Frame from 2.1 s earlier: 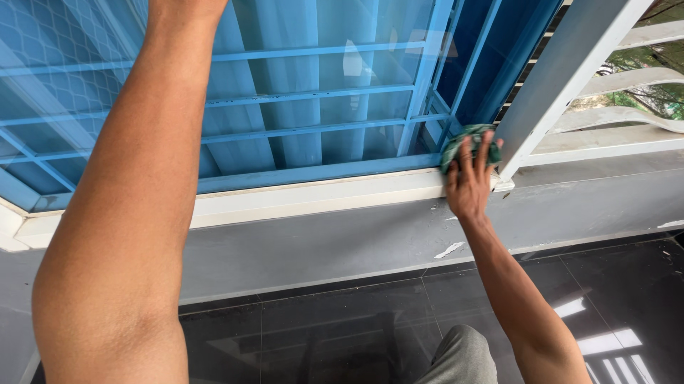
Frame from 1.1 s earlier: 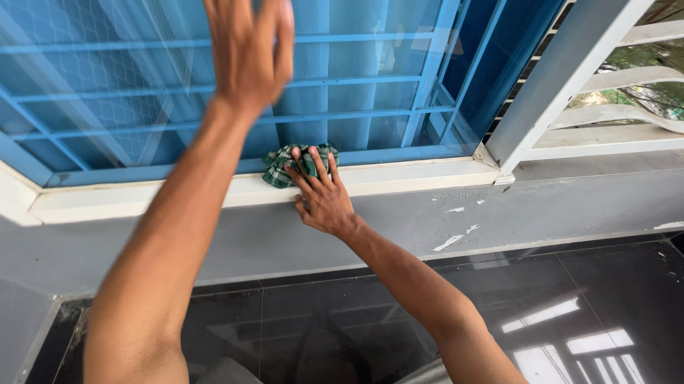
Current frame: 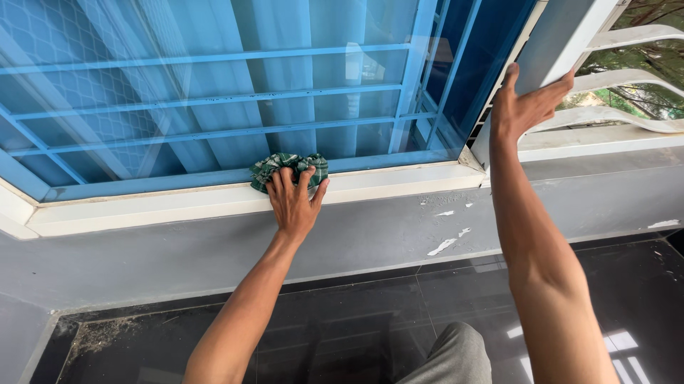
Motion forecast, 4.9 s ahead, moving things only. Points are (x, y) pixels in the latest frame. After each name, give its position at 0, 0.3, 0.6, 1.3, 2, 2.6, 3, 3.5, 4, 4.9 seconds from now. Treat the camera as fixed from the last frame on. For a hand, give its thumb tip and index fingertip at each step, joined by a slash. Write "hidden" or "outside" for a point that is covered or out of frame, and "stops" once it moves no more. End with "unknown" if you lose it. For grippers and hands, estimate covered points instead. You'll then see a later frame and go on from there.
green plaid cloth: (287, 174) (262, 176) (327, 162) (365, 155) (409, 141) (244, 155) (371, 127) (424, 127) (241, 127) (307, 104)
left hand: (328, 183)/(313, 172) (296, 174)/(275, 164) (355, 176)/(355, 160) (381, 175)/(392, 155) (423, 154)/(443, 141) (284, 156)/(266, 140) (382, 143)/(401, 124) (413, 140)/(447, 117) (283, 127)/(238, 109) (339, 127)/(314, 90)
right hand: (518, 75)/(576, 69) (525, 83)/(566, 77) (524, 85)/(568, 73) (526, 85)/(564, 72) stops

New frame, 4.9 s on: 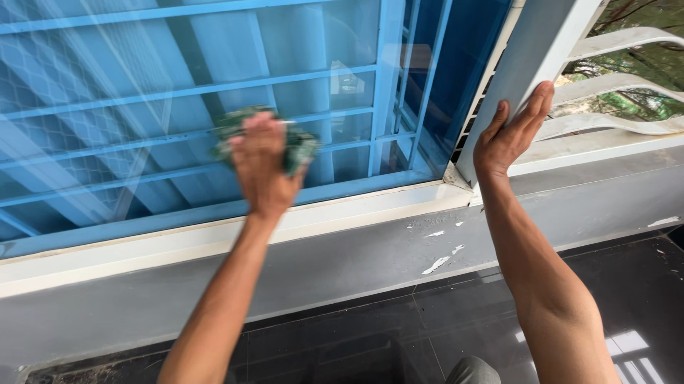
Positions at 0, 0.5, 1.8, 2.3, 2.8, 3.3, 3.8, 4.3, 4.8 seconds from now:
green plaid cloth: (266, 140) (310, 116) (337, 91) (442, 90) (176, 115) (478, 67) (246, 71) (310, 52) (467, 51)
left hand: (305, 161)/(272, 125) (356, 130)/(321, 98) (382, 117)/(353, 72) (448, 124)/(465, 75) (230, 114)/(171, 88) (491, 101)/(506, 46) (301, 108)/(269, 56) (363, 77)/(327, 26) (475, 93)/(498, 36)

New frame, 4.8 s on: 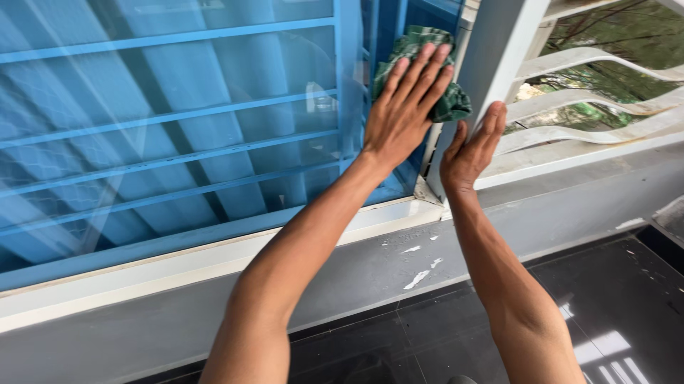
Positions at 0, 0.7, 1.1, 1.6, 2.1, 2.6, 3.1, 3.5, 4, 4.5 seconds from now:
green plaid cloth: (421, 75) (194, 78) (452, 50) (172, 63) (284, 25) (421, 26) (35, 11) outside outside outside
left hand: (433, 113)/(447, 61) (261, 90)/(205, 50) (448, 78)/(477, 32) (239, 95)/(188, 46) (347, 53)/(298, 7) (441, 58)/(450, 1) (138, 35)/outside (388, 18)/outside (464, 24)/outside (86, 9)/outside

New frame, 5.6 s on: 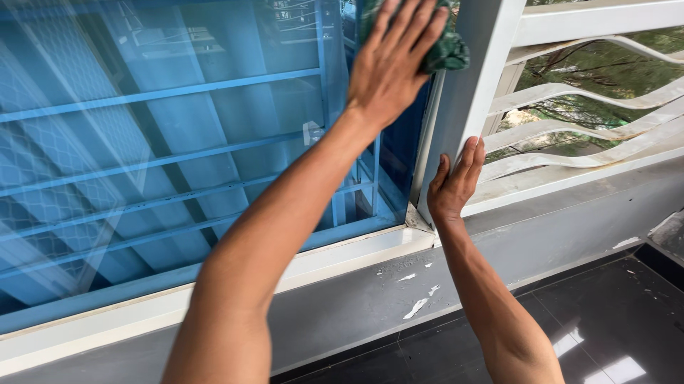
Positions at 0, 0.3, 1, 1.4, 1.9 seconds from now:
green plaid cloth: (415, 32) (204, 51) (337, 61) (403, 53) (20, 68)
left hand: (434, 65)/(440, 5) (263, 89)/(231, 23) (377, 100)/(354, 42) (423, 96)/(429, 39) (127, 81)/(48, 29)

